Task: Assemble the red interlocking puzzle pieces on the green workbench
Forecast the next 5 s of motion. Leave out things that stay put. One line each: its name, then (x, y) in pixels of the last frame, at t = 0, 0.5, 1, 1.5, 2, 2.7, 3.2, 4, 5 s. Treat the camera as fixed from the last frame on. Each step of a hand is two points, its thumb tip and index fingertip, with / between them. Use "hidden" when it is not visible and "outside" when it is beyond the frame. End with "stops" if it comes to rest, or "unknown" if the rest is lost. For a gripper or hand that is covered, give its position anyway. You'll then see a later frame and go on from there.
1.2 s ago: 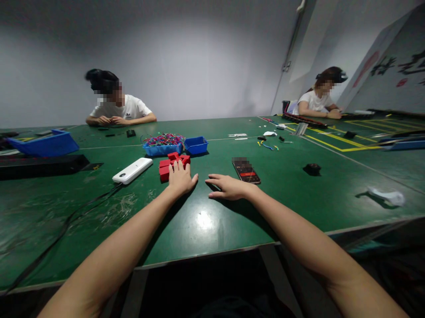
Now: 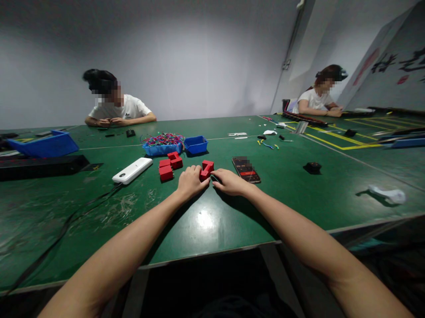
left hand: (208, 178)/(201, 174) (209, 177)/(211, 173) (220, 187)/(226, 182) (208, 170)/(206, 176) (208, 171)/(210, 178) stops
right hand: (213, 183)/(210, 176) (209, 171)/(213, 181) (210, 171)/(214, 175) (213, 168)/(215, 172) (210, 171)/(214, 174) (211, 171)/(213, 175) (210, 172)/(213, 175) (210, 171)/(213, 175) (214, 171)/(213, 176)

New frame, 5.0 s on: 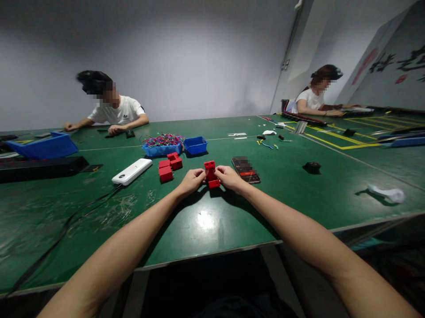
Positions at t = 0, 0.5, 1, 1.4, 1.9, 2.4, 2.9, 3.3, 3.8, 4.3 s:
long red notched puzzle piece: (212, 175) (211, 175) (211, 175) (210, 174) (207, 172) (208, 173) (211, 171) (215, 166) (209, 166) (208, 169)
left hand: (210, 171)/(211, 178) (210, 171)/(211, 178) (210, 171)/(210, 178) (208, 169)/(208, 177) (207, 167)/(207, 177) (208, 169)/(207, 177) (207, 166)/(209, 170) (214, 178)/(211, 171) (203, 176)/(198, 163) (204, 173)/(203, 162)
right hand: (213, 172)/(213, 177) (211, 171)/(211, 176) (211, 171)/(212, 177) (211, 174)/(209, 177) (209, 173)/(211, 178) (210, 175)/(210, 178) (211, 173)/(210, 170) (213, 167)/(214, 166) (212, 165)/(213, 165) (210, 179)/(210, 171)

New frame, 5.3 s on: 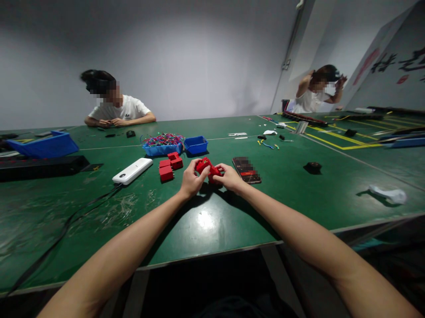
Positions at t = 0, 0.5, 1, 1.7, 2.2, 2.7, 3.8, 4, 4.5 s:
left hand: (208, 168)/(204, 162) (210, 169)/(206, 165) (211, 175)/(207, 168) (206, 174)/(204, 167) (207, 178)/(205, 169) (205, 177)/(199, 164) (200, 173)/(196, 161) (197, 171)/(197, 163) (200, 160)/(200, 165)
right hand: (210, 177)/(212, 172) (211, 177)/(216, 170) (215, 176)/(215, 167) (216, 172)/(216, 159) (209, 174)/(209, 169) (208, 181)/(207, 174) (210, 182)/(206, 177) (213, 181)/(207, 177) (217, 177)/(210, 175)

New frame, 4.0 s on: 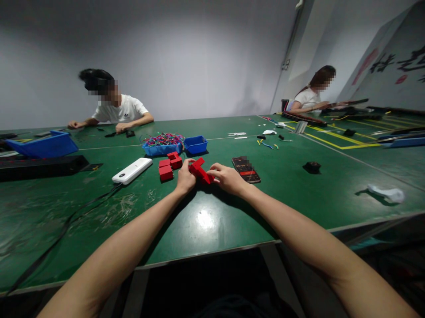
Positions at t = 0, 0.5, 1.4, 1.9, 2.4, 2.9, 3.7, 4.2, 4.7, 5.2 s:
long red notched puzzle piece: (201, 171) (206, 172) (208, 169) (208, 168) (208, 168) (213, 170) (205, 166) (214, 172) (211, 175) (211, 175)
left hand: (196, 171)/(196, 163) (200, 160)/(200, 164) (199, 160)/(201, 161) (196, 160)/(203, 161) (201, 161)/(206, 164) (217, 181)/(216, 175) (210, 168)/(209, 168) (218, 182)/(214, 170) (191, 166)/(183, 160) (176, 170)/(175, 164)
right hand: (213, 180)/(206, 177) (216, 176)/(209, 174) (211, 175)/(213, 163) (215, 174)/(214, 160) (219, 171)/(214, 159) (220, 166)/(215, 157) (213, 169)/(209, 163) (214, 170)/(211, 173) (213, 172)/(212, 177) (213, 172)/(212, 177)

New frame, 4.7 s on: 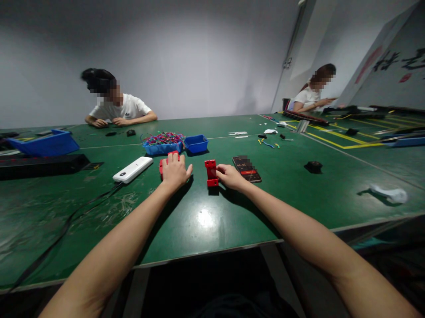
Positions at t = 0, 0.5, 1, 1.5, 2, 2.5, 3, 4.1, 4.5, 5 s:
short red flat-sided puzzle piece: (162, 170) (168, 169) (174, 167) (179, 166) (198, 169) (203, 167) (204, 169) (215, 168) (217, 169) (220, 166)
left hand: (192, 165)/(184, 159) (177, 169)/(176, 163) (177, 167)/(179, 163) (189, 172)/(191, 167) (201, 174)/(200, 168) (206, 171)/(206, 167) (208, 174)/(206, 165) (216, 192)/(211, 160) (214, 186)/(207, 159) (212, 184)/(205, 159)
right hand: (214, 171)/(213, 176) (213, 171)/(213, 176) (213, 171)/(213, 176) (213, 172)/(213, 176) (212, 173)/(211, 175) (212, 174)/(211, 175) (212, 174)/(211, 174) (212, 176)/(211, 174) (216, 171)/(216, 175) (221, 163)/(225, 159)

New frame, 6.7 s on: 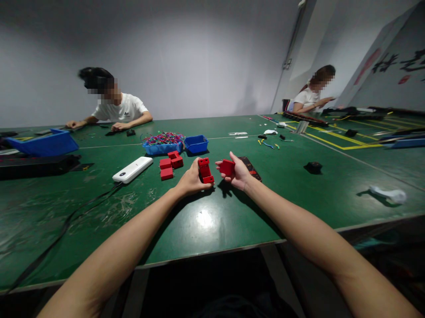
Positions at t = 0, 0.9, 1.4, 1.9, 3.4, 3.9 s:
short red flat-sided puzzle piece: (227, 168) (223, 165) (219, 166) (218, 166) (212, 170) (214, 169)
right hand: (231, 152)/(217, 162) (222, 156)/(220, 161) (216, 160)/(217, 164) (217, 158)/(217, 165) (216, 176)/(220, 173) (210, 176)/(215, 180)

